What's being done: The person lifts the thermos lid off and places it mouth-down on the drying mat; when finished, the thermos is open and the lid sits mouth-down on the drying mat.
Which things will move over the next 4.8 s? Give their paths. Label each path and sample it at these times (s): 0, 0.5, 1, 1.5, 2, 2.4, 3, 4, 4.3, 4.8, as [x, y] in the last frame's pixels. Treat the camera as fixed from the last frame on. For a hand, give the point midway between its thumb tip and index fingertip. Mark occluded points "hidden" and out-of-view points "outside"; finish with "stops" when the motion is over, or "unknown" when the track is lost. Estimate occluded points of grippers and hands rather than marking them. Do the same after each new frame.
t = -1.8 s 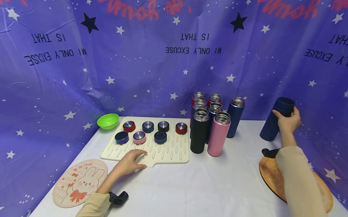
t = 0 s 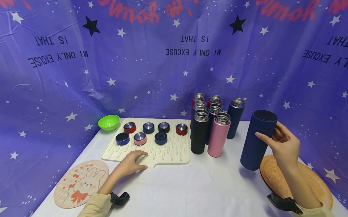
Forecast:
navy blue thermos body: [256, 145] [232, 156] [217, 160] [206, 160] [202, 160] [198, 161] [193, 162] [195, 162] [198, 157] [200, 156]
navy blue thermos lid: [264, 119] [236, 130] [218, 134] [206, 134] [195, 136] [183, 140] [171, 145] [173, 145] [175, 147] [176, 148]
right hand: [265, 127] [239, 138] [221, 141] [208, 142] [199, 142] [189, 146] [184, 153] [184, 155] [187, 156] [188, 156]

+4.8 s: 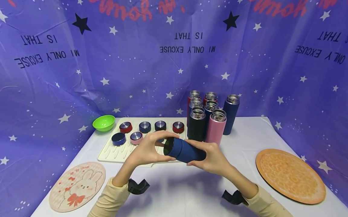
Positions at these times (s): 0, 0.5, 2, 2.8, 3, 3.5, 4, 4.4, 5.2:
navy blue thermos body: [197, 154] [199, 153] [204, 152] [205, 151] [205, 152] [205, 154] [205, 154] stops

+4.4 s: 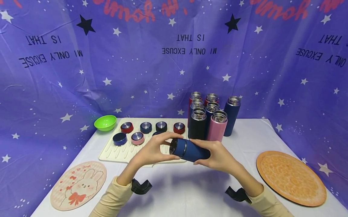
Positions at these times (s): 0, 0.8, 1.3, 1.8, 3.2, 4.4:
navy blue thermos body: [206, 155] [205, 157] [206, 152] [204, 151] [236, 141] [242, 130]
navy blue thermos lid: [178, 147] [178, 148] [173, 141] [169, 136] [175, 135] [177, 139]
left hand: [180, 149] [179, 150] [175, 142] [169, 138] [178, 135] [179, 137]
right hand: [191, 153] [191, 153] [192, 151] [197, 146] [243, 134] [248, 122]

